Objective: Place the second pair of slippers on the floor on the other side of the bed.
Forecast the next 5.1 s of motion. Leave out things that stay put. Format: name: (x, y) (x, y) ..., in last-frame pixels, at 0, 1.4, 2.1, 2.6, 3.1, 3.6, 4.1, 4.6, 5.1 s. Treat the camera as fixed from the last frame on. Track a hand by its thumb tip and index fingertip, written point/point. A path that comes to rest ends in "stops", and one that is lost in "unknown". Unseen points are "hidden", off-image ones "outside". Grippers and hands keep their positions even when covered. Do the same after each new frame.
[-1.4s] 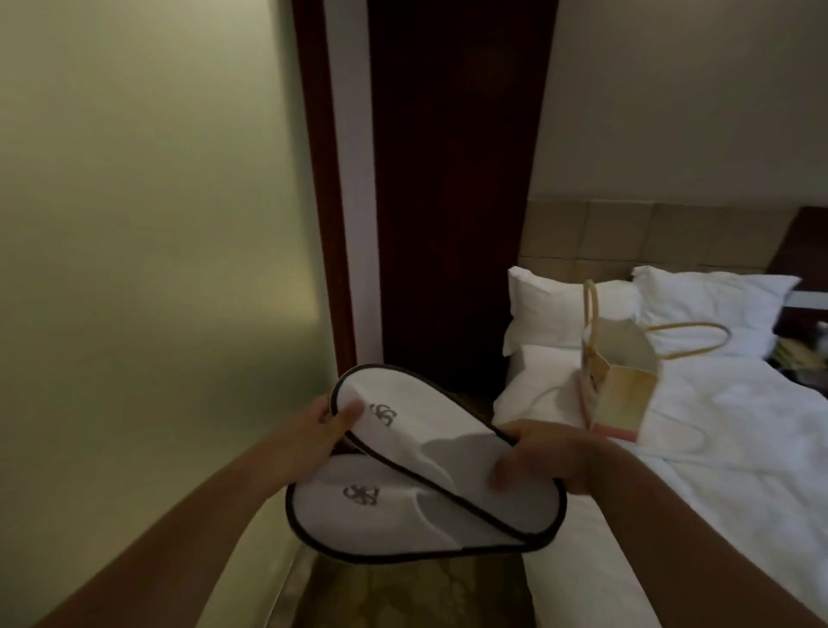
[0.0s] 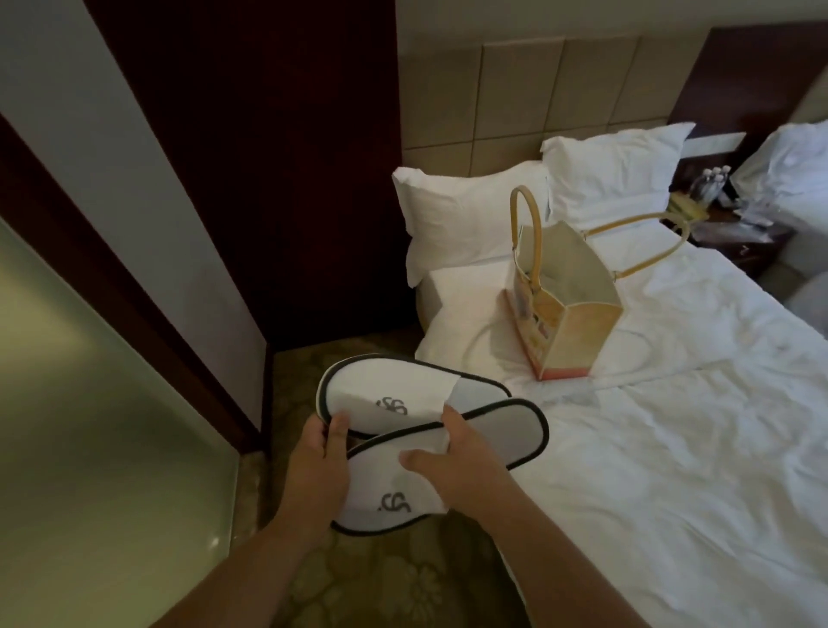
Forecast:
white slipper with dark trim: (411, 394) (433, 553) (461, 568) (456, 569) (458, 574) (458, 577) (460, 574) (456, 568) (456, 568)
white slipper with dark trim: (433, 464) (441, 595) (456, 603) (459, 603) (464, 613) stops
left hand: (340, 413)/(347, 430) (405, 574)/(405, 586) (455, 582)/(472, 572) (459, 579)/(466, 575) (463, 586)/(467, 585) (464, 581)/(465, 583) (476, 596)/(467, 573) (470, 600)/(472, 578) (469, 600)/(473, 578)
right hand: (398, 448)/(431, 404) (434, 559)/(435, 564) (453, 575)/(470, 565) (454, 595)/(463, 608) (460, 594)/(462, 589) (455, 604)/(462, 588) (487, 556)/(488, 558) (486, 531)/(497, 552) (486, 536)/(495, 553)

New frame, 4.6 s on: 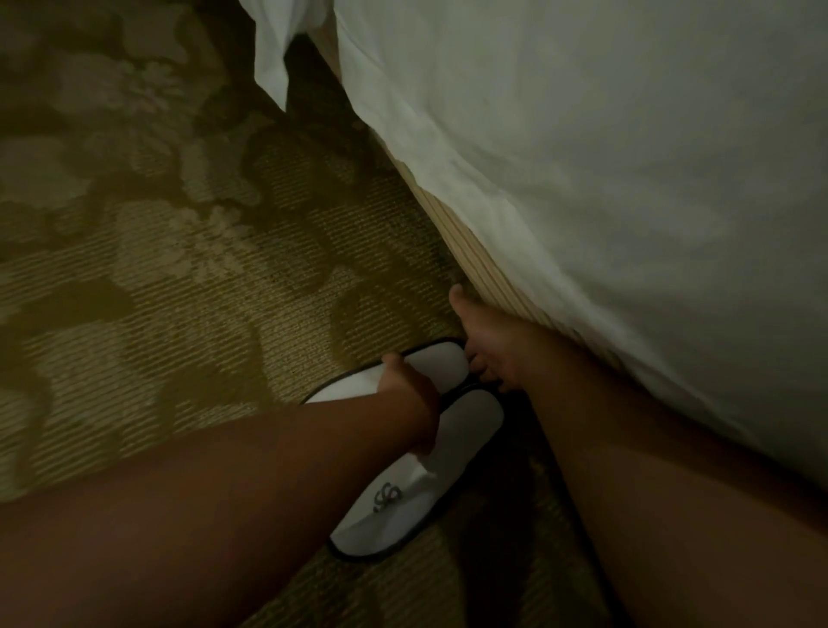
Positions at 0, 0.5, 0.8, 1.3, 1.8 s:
white slipper with dark trim: (382, 386) (380, 386) (378, 388) (372, 409) (367, 414)
white slipper with dark trim: (414, 473) (408, 477) (406, 482) (404, 485) (399, 487)
left hand: (424, 440)/(419, 396) (420, 442)/(421, 395) (417, 443)/(410, 409) (378, 414)/(390, 401) (384, 425)/(378, 410)
right hand: (446, 283)/(471, 332) (447, 297)/(465, 336) (446, 308)/(462, 351) (396, 510)/(413, 493) (364, 494)/(399, 495)

